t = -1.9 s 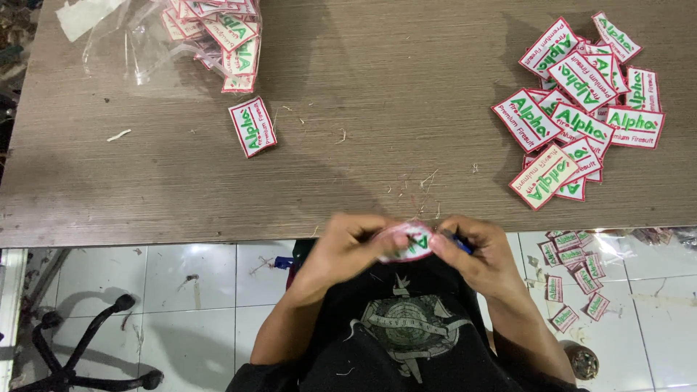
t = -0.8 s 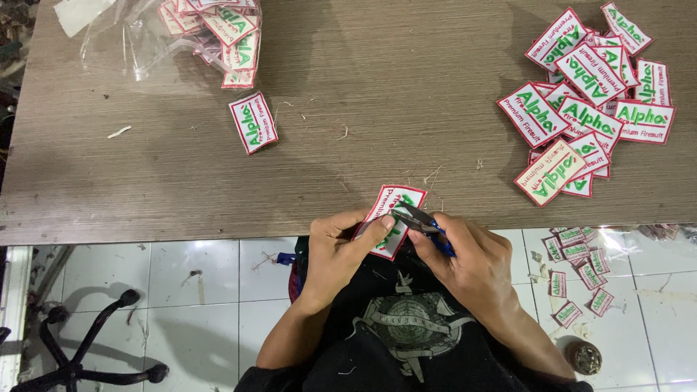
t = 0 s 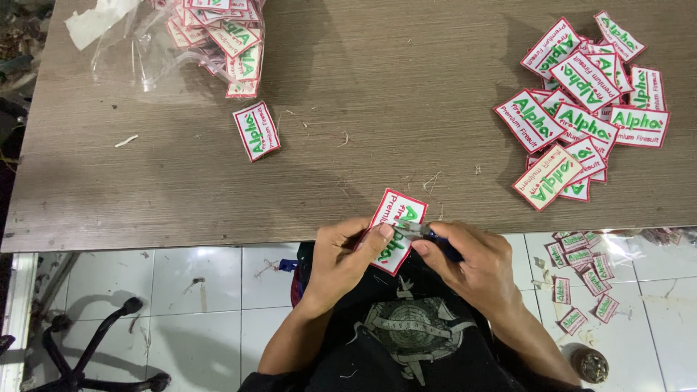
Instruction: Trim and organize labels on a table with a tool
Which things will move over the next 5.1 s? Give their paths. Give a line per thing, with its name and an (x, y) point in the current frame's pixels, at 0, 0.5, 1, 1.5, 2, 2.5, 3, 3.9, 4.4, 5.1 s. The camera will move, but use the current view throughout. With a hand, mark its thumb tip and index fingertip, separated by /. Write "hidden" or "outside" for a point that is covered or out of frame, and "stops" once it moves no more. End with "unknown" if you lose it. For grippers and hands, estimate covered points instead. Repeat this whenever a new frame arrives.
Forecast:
blue-handled thread snips: (425, 233) (446, 222) (460, 213) (430, 230) (429, 231) (428, 235) (421, 242) (505, 211) (529, 212) (501, 202)
red-bordered Alpha label: (395, 231) (401, 237) (415, 232) (423, 224) (420, 223) (418, 231) (410, 232) (421, 225) (444, 219) (433, 215)
left hand: (388, 228)/(392, 238) (390, 233)/(390, 245) (371, 225)/(374, 198) (390, 225)/(399, 218) (389, 227)/(396, 220) (389, 235)/(396, 232) (391, 237)/(395, 236) (418, 255)/(419, 235) (386, 227)/(404, 227) (404, 227)/(408, 219)
right hand: (417, 239)/(429, 230) (431, 233)/(442, 225) (429, 210)/(431, 221) (419, 238)/(439, 225) (418, 241)/(442, 231) (424, 245)/(433, 237) (413, 253)/(422, 243) (443, 219)/(478, 228) (466, 214)/(500, 229) (455, 204)/(486, 213)

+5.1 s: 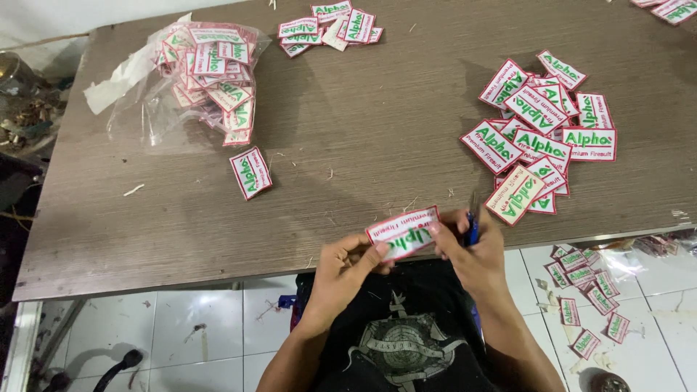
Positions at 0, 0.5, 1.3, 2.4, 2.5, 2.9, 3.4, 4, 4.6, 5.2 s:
blue-handled thread snips: (473, 220) (542, 185) (381, 136) (404, 179) (405, 190) (417, 178) (383, 132) (372, 151) (412, 128) (391, 147)
red-bordered Alpha label: (404, 233) (552, 145) stops
red-bordered Alpha label: (251, 173) (251, 173) (327, 174) (298, 236) stops
small bunch of Alpha labels: (329, 28) (329, 28) (329, 28) (360, 49) (358, 59) (378, 59) (341, 134) (340, 213) (352, 213) (352, 213)
red-bordered Alpha label: hidden hidden hidden hidden hidden hidden hidden (363, 178) (385, 150) (354, 163)
red-bordered Alpha label: hidden hidden hidden hidden hidden hidden (311, 98) (324, 152) stops
left hand: (386, 249)/(391, 241) (325, 216)/(323, 207) (334, 152)/(332, 145) (369, 61)/(345, 35) (377, 61)/(347, 43) (399, 67)/(375, 55) (347, 164)/(352, 127) (299, 166)/(301, 153) (296, 144)/(302, 158) (303, 142)/(306, 179)
right hand: (433, 226)/(461, 231) (504, 177)/(515, 189) (366, 137)/(378, 146) (396, 181)/(397, 190) (394, 186)/(397, 201) (404, 178)/(411, 192) (370, 127)/(373, 145) (349, 165)/(370, 160) (394, 126)/(400, 133) (369, 150)/(378, 153)

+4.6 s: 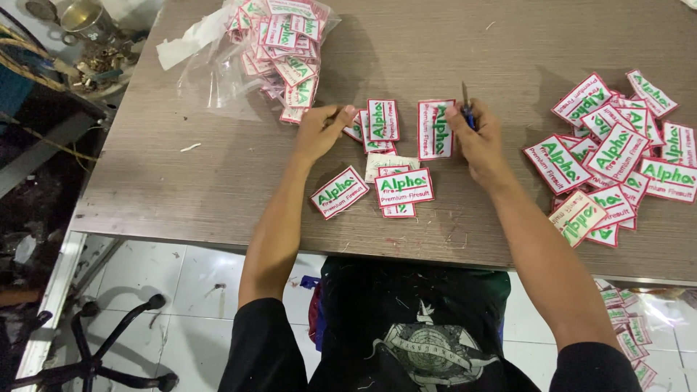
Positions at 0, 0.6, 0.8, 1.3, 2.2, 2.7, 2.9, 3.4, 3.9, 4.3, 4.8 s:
blue-handled thread snips: (468, 111) (444, 126) (443, 128) (436, 125) (433, 133) (431, 137) (437, 133) (437, 133) (436, 133) (439, 126) (559, 74)
red-bordered Alpha label: (436, 130) (406, 136) (405, 138) (405, 141) (399, 154) (402, 152) (406, 153) (409, 154) (408, 153) (406, 150) (509, 63)
left hand: (351, 110)/(353, 125) (362, 104)/(357, 143) (367, 108)/(355, 146) (393, 140)/(390, 132) (395, 147)/(395, 148) (393, 140)/(395, 148) (397, 168)/(399, 154) (389, 169)/(394, 153) (389, 169)/(394, 155) (390, 165)/(397, 150) (371, 127)/(371, 114)
right hand: (450, 107)/(454, 115) (421, 126)/(430, 131) (422, 127)/(427, 131) (412, 126)/(418, 124) (426, 122)/(427, 141) (415, 139)/(416, 146) (418, 134)/(421, 144) (419, 133)/(424, 143) (417, 131)/(422, 143) (418, 124)/(423, 137) (529, 74)/(528, 80)

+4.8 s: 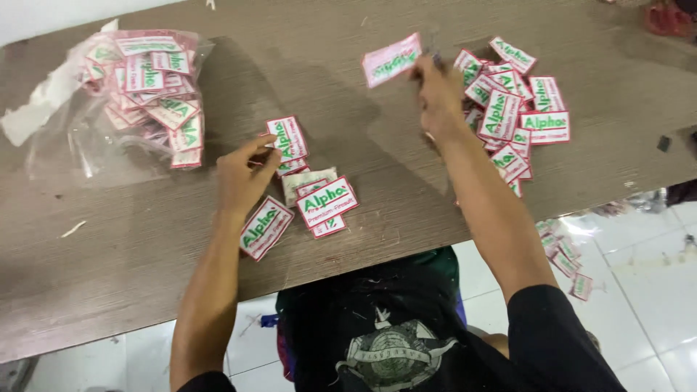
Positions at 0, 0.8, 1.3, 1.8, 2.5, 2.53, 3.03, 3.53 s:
blue-handled thread snips: (438, 60) (482, 77) (405, 105) (348, 196) (358, 216) (357, 215) (357, 212) (365, 214)
red-bordered Alpha label: (392, 60) hidden hidden (446, 166) stops
red-bordered Alpha label: (286, 138) (286, 138) (284, 152) (276, 150) (253, 128) (250, 126) (280, 131) (282, 140)
large pile of Alpha labels: (507, 118) (497, 129) (457, 160) (445, 168) stops
left hand: (282, 153)/(278, 139) (274, 152)/(275, 143) (295, 160)/(268, 149) (271, 155)/(263, 141) (256, 145)/(245, 132) (256, 144)/(250, 132) (274, 152)/(282, 149) (274, 151)/(278, 143)
right hand: (414, 65)/(414, 71) (476, 79)/(479, 68) (399, 106)/(396, 92) (329, 199)/(330, 191) (333, 215)/(338, 227) (333, 214)/(338, 224) (336, 210)/(343, 216) (345, 206)/(345, 218)

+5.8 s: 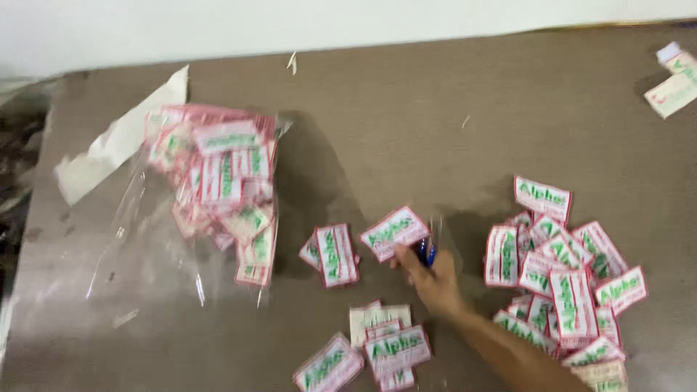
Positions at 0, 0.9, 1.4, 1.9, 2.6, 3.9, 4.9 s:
blue-handled thread snips: (429, 246) (463, 134) (450, 179) (458, 170) (471, 252) (457, 342) (463, 349)
red-bordered Alpha label: (394, 233) (427, 131) (406, 188) (419, 188) (411, 283) (418, 364) (405, 366)
right hand: (400, 249)/(396, 264) (434, 139)/(435, 154) (426, 185)/(429, 190) (433, 168)/(433, 160) (432, 252)/(436, 256) (445, 360)/(466, 340) (450, 358)/(473, 349)

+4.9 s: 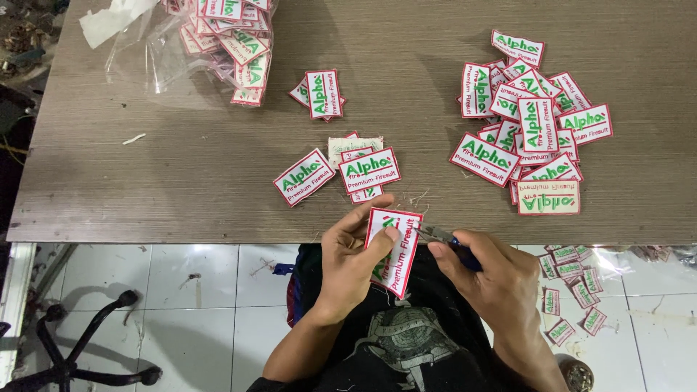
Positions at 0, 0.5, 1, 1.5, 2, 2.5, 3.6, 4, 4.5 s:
blue-handled thread snips: (446, 240) (442, 235) (460, 233) (440, 233) (434, 233) (423, 227) (440, 229) (444, 227) (438, 230)
red-bordered Alpha label: (391, 252) (394, 254) (410, 233) (416, 226) (416, 224) (413, 229) (414, 233) (414, 227) (411, 232)
left hand: (396, 230)/(393, 201) (406, 232)/(401, 204) (410, 225)/(407, 209) (399, 217)/(404, 229) (397, 222)/(403, 220) (400, 226)/(408, 226) (404, 223)/(405, 219) (406, 218)/(406, 214) (399, 224)/(404, 216)
right hand: (433, 248)/(456, 239) (435, 242)/(449, 237) (426, 250)/(455, 223) (425, 241)/(447, 233) (420, 239)/(444, 232) (420, 238)/(435, 231) (429, 236)/(445, 236) (432, 233)/(453, 232) (426, 236)/(447, 232)

